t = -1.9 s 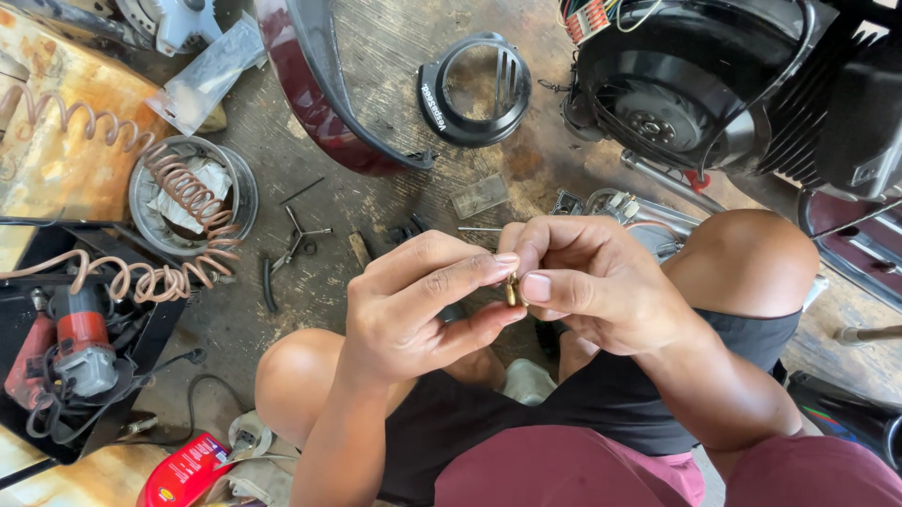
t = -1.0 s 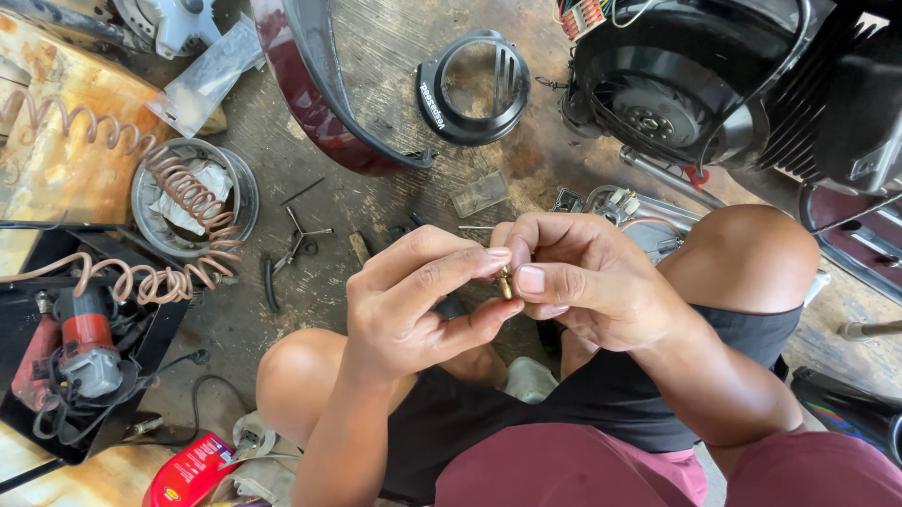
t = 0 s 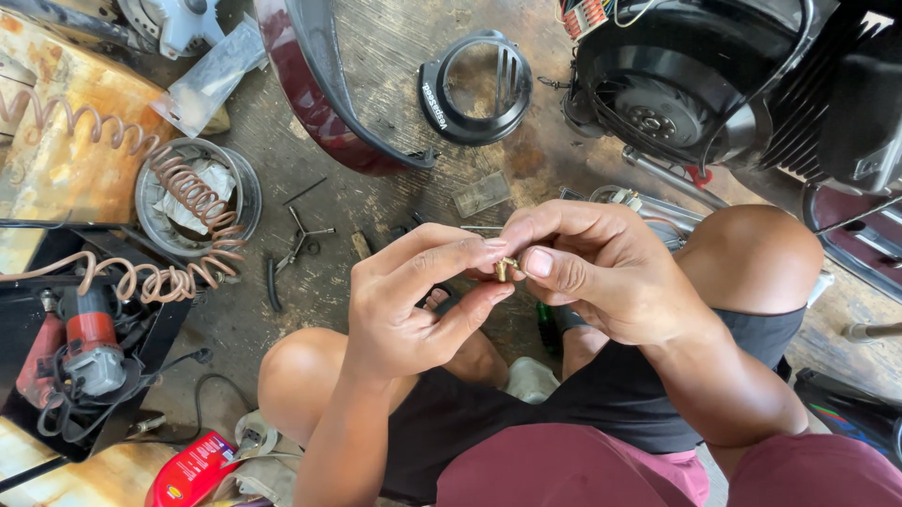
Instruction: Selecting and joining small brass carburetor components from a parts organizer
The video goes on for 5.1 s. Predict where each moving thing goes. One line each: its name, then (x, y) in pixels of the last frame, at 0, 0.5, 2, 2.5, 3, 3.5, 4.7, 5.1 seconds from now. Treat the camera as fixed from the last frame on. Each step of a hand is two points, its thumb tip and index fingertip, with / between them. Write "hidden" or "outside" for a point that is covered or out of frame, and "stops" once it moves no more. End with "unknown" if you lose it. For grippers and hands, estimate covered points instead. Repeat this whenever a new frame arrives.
small brass carburetor jet: (500, 270) (500, 257) (398, 215) (395, 214) (400, 229) (406, 241) (419, 250) (417, 248)
small brass carburetor jet: hidden hidden hidden (425, 204) (424, 218) (430, 227) stops
left hand: (506, 290)/(495, 250) (501, 266)/(492, 231) (405, 235)/(391, 192) (410, 229)/(368, 197) (417, 243)/(379, 212) (422, 246)/(385, 231) (421, 255)/(404, 256) (420, 245)/(400, 235)
right hand: (533, 263)/(506, 253) (523, 255)/(508, 238) (462, 143)/(452, 121) (447, 201)/(475, 141) (442, 231)/(489, 172) (446, 238)/(498, 181) (445, 246)/(454, 213) (445, 241)/(452, 205)

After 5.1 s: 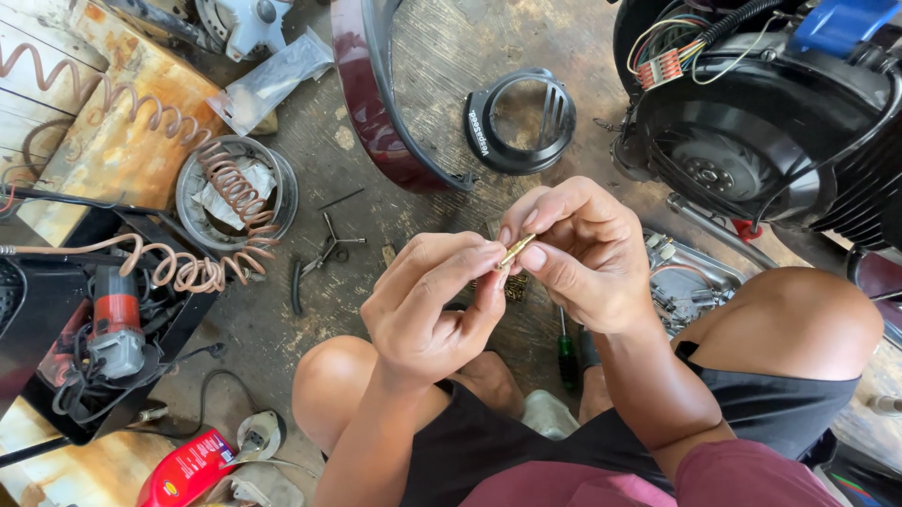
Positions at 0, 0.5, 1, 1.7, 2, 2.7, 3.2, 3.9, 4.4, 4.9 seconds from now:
small brass carburetor jet: (500, 263) (496, 250) (507, 256) (511, 267) (513, 268) (515, 269) (514, 269) (514, 276) (515, 282) (484, 240)
small brass carburetor jet: (519, 246) (514, 240) (521, 245) (521, 261) (520, 264) (523, 266) (522, 265) (523, 278) (526, 287) hidden
left hand: (499, 261)/(491, 249) (498, 266)/(489, 227) (515, 277)/(504, 232) (522, 286)/(505, 248) (524, 288)/(510, 245) (526, 290)/(507, 253) (527, 293)/(504, 257) (512, 271)/(492, 252) (512, 271)/(499, 275) (485, 252)/(485, 221)
right hand: (523, 260)/(540, 226) (517, 257)/(528, 224) (532, 253)/(547, 221) (533, 284)/(538, 258) (535, 286)/(552, 255) (540, 287)/(568, 253) (535, 290)/(543, 271) (537, 279)/(554, 282) (545, 289)/(562, 291) (529, 190)/(525, 186)

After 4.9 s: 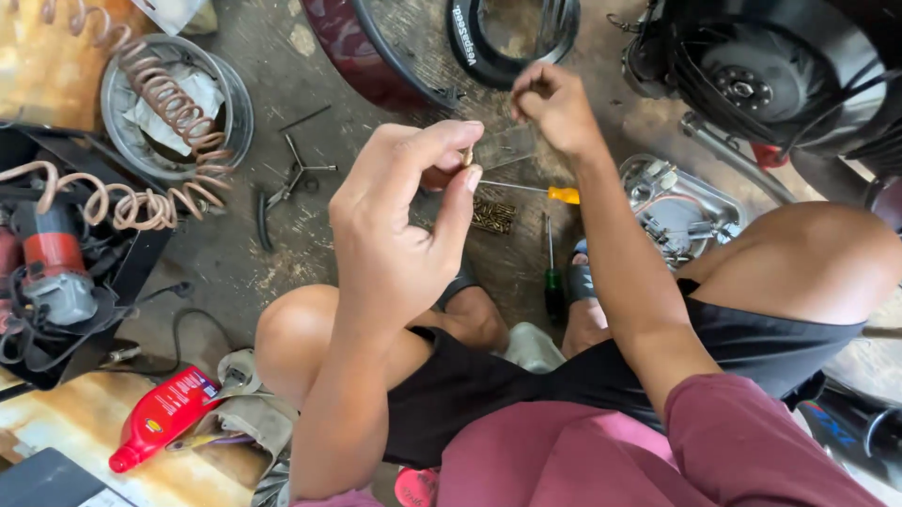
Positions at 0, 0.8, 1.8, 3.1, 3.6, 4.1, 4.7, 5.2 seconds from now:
small brass carburetor jet: (468, 156) (445, 136) (515, 164) (578, 231) (579, 237) (526, 216) (526, 224) (534, 244)
small brass carburetor jet: hidden hidden hidden (594, 221) (588, 227) (571, 218) (588, 227) (597, 236)
left hand: (470, 173)/(470, 130) (453, 157)/(449, 103) (525, 169)/(532, 134) (579, 226)/(570, 227) (582, 237)/(566, 237) (555, 223)/(560, 214) (560, 234)/(560, 220) (578, 251)/(564, 243)
right hand: (520, 100)/(516, 94) (504, 144)/(506, 136) (600, 118)/(565, 160) (638, 167)/(587, 235) (604, 220)/(592, 227) (594, 222)/(583, 210) (580, 232)/(579, 216) (582, 241)/(588, 219)

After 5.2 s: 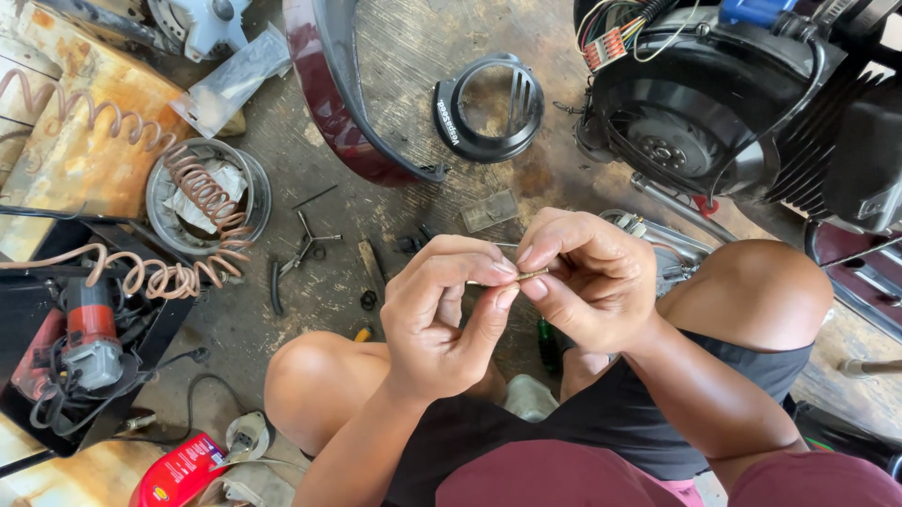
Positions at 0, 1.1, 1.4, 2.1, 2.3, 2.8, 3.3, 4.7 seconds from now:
small brass carburetor jet: (479, 282) (515, 274) (525, 276) (530, 270) (529, 272) (528, 276) (524, 279) (521, 285)
left hand: (513, 286)/(503, 280) (521, 283)/(499, 259) (521, 283)/(508, 266) (534, 292)/(512, 248) (534, 298)/(519, 248) (534, 296)/(520, 256) stops
right hand: (522, 280)/(524, 262) (539, 278)/(543, 265) (538, 290)/(538, 270) (550, 281)/(543, 272) (549, 281)/(542, 269) (552, 275)/(545, 263) (550, 275)/(542, 263) (573, 251)/(540, 269)

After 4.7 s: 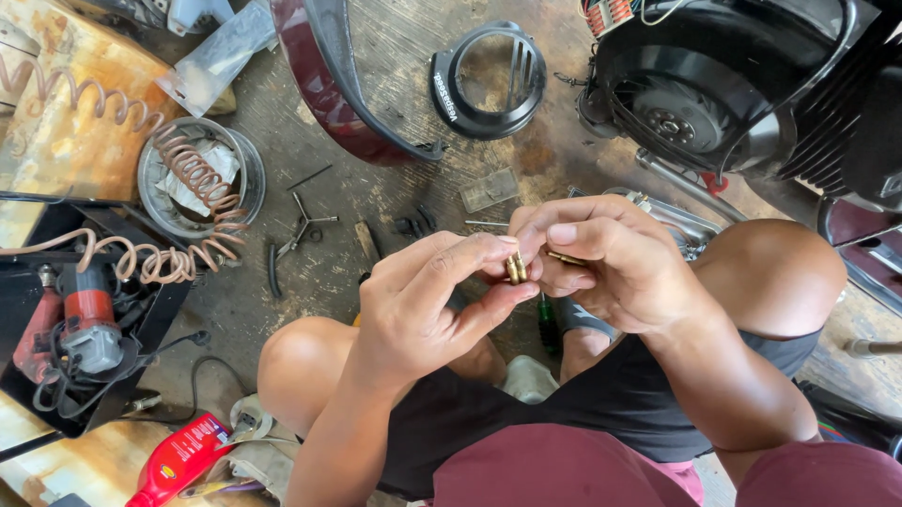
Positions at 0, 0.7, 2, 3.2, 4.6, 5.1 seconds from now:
small brass carburetor jet: (510, 269) (508, 266) (438, 204) (495, 258) (511, 261) (514, 271)
small brass carburetor jet: (568, 258) hidden hidden (520, 250) (533, 254) (528, 264)
left hand: (527, 287)/(504, 244) (526, 278)/(503, 241) (450, 222)/(431, 185) (495, 267)/(488, 246) (529, 285)/(508, 239) (534, 290)/(511, 245)
right hand: (565, 233)/(531, 252) (550, 248)/(528, 251) (490, 170)/(475, 146) (522, 262)/(517, 239) (549, 271)/(557, 235) (551, 280)/(568, 244)

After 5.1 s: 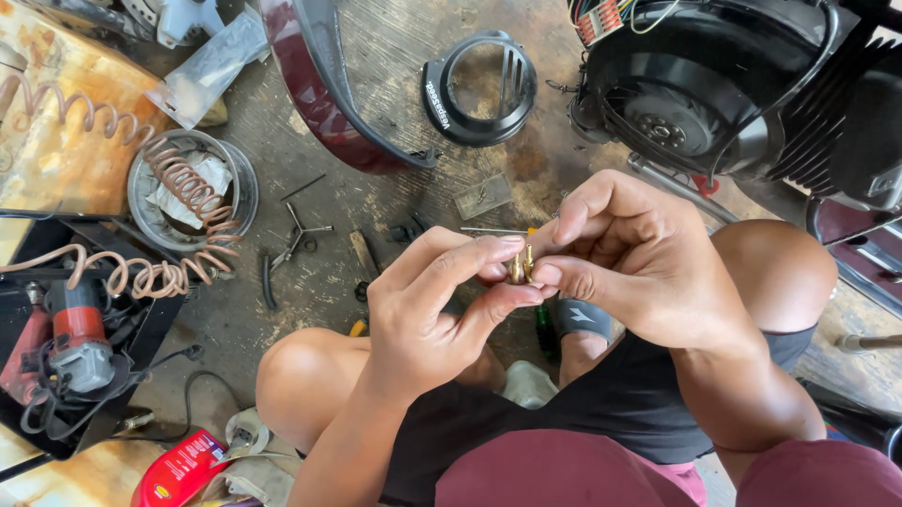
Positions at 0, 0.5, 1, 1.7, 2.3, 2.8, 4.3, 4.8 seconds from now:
small brass carburetor jet: (514, 269) (519, 275) (522, 280) (523, 286) (525, 289) (525, 289) (497, 275) (493, 280)
small brass carburetor jet: (527, 262) (527, 270) (530, 278) (533, 284) (533, 287) (535, 288) (537, 271) (534, 276)
left hand: (534, 288)/(511, 244) (539, 297)/(514, 255) (543, 305)/(516, 257) (547, 304)/(518, 260) (548, 310)/(519, 263) (549, 310)/(520, 263) (522, 296)/(482, 257) (505, 291)/(482, 262)
right hand: (551, 278)/(567, 241) (548, 282)/(578, 248) (551, 281)/(573, 247) (553, 283)/(565, 250) (552, 289)/(566, 251) (554, 289)/(564, 252) (559, 285)/(566, 257) (555, 289)/(560, 261)

